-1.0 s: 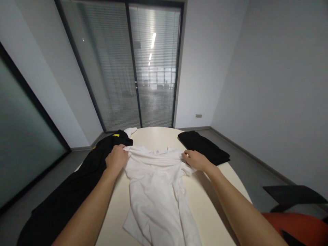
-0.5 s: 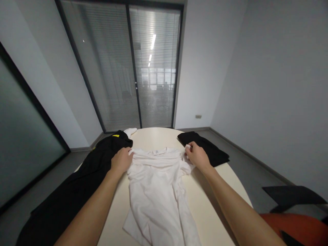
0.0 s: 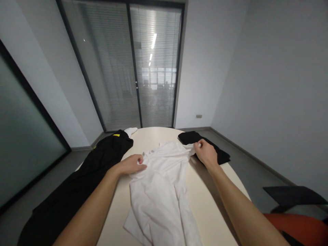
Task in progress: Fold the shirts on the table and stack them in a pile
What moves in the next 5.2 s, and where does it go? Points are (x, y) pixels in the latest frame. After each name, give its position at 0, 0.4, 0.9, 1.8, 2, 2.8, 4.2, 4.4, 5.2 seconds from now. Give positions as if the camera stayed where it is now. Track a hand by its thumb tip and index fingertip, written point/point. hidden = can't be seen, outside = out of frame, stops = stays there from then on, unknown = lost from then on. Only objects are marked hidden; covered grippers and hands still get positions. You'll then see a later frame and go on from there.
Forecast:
left hand: (144, 166)/(140, 164) (140, 161)/(143, 159) (135, 156)/(136, 154) (148, 167)/(147, 170) (138, 169)/(142, 164) (137, 152)/(140, 151) (148, 176)/(149, 168) (148, 163)/(147, 163) (153, 150)/(153, 151)
right hand: (196, 144)/(197, 147) (190, 151)/(189, 146) (193, 148)/(196, 152) (179, 153)/(177, 149) (177, 156)/(177, 153) (187, 146)/(184, 146) (178, 148)/(176, 146) (179, 148)/(177, 146) (172, 157)/(168, 153)

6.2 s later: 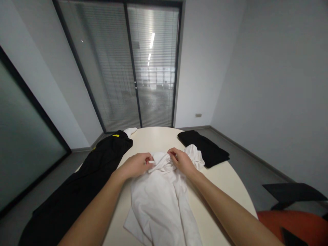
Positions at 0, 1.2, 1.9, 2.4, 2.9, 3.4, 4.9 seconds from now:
left hand: (153, 164)/(151, 164) (147, 160)/(144, 148) (147, 159)/(150, 154) (147, 163)/(147, 162) (144, 151)/(143, 153) (120, 136)/(119, 137) (130, 143)/(134, 143)
right hand: (172, 155)/(168, 155) (169, 158)/(165, 156) (170, 161)/(164, 155) (169, 160)/(164, 155) (169, 160)/(165, 154) (170, 155)/(168, 153) (187, 151)/(186, 151)

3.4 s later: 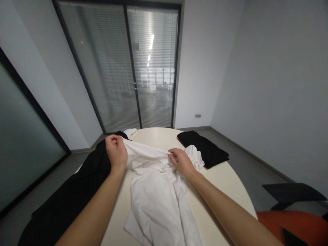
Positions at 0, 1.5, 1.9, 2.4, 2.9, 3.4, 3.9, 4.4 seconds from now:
white T-shirt: (159, 190) (159, 189) (159, 187) (158, 186) (157, 172) (156, 169) (157, 177) (157, 176)
left hand: (120, 137)/(119, 138) (129, 143)/(133, 143) (128, 141)/(126, 140) (125, 145)/(128, 147) (131, 135)/(131, 133) (139, 139)/(139, 131) (142, 157)/(137, 151) (141, 159)/(138, 153)
right hand: (170, 155)/(168, 154) (187, 151)/(186, 151) (192, 147)/(191, 143) (188, 150)/(183, 150) (183, 138)/(179, 138) (178, 137)/(175, 131) (184, 148)/(183, 143) (190, 139)/(190, 139)

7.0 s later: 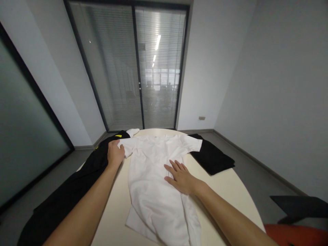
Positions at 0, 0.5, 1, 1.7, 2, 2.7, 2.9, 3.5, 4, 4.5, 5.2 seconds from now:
white T-shirt: (158, 181) (158, 180) (157, 181) (159, 183) (158, 183) (158, 183) (158, 183) (160, 182) (161, 182) (160, 180) (162, 172)
left hand: (121, 146)/(119, 141) (112, 139)/(113, 135) (112, 142)/(112, 136) (133, 167)/(131, 163) (129, 167)/(127, 163) (126, 167)/(127, 162) (122, 167)/(122, 161) (125, 164)/(122, 158) (126, 166)/(124, 161) (124, 160)/(121, 152) (124, 163)/(121, 154)

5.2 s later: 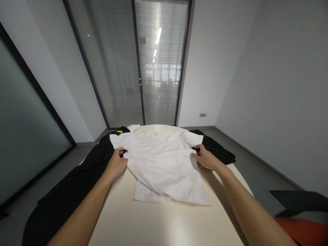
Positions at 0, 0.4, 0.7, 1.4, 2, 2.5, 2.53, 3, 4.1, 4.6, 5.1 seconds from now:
white T-shirt: (163, 167) (163, 166) (164, 164) (164, 164) (164, 163) (164, 164) (164, 164) (162, 161) (159, 159) stops
left hand: (125, 157)/(122, 148) (131, 163)/(128, 151) (137, 163)/(130, 145) (138, 162)/(134, 151) (146, 165)/(141, 157) (146, 166)/(145, 166) (146, 166)/(145, 166) (127, 150)/(127, 152) (146, 172)/(146, 169) (142, 177)/(147, 175) (140, 175)/(142, 178)
right hand: (193, 154)/(195, 148) (194, 159)/(194, 150) (192, 156)/(190, 155) (192, 159)/(188, 152) (190, 160)/(187, 157) (190, 161)/(187, 157) (190, 161)/(187, 157) (196, 153)/(193, 150) (167, 176)/(167, 171) (176, 171)/(173, 172) (175, 176)/(173, 169)

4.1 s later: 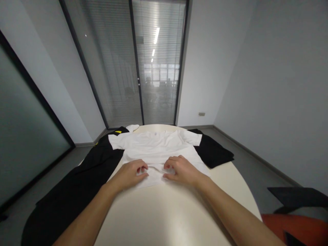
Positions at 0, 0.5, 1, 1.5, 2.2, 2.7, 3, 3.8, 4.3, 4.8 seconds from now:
left hand: (145, 171)/(145, 168) (142, 176)/(146, 174) (139, 174)/(142, 177) (135, 178)/(134, 178) (131, 186)/(130, 186) (130, 189)/(131, 189) (143, 188)/(142, 184) (140, 170)/(138, 173) (125, 171)/(121, 174) (122, 162)/(121, 161)
right hand: (166, 175)/(166, 170) (175, 170)/(172, 171) (174, 175)/(172, 168) (178, 179)/(173, 172) (185, 180)/(181, 178) (188, 183)/(186, 181) (185, 182)/(185, 180) (203, 167)/(201, 163) (206, 168)/(209, 170) (203, 166)/(205, 166)

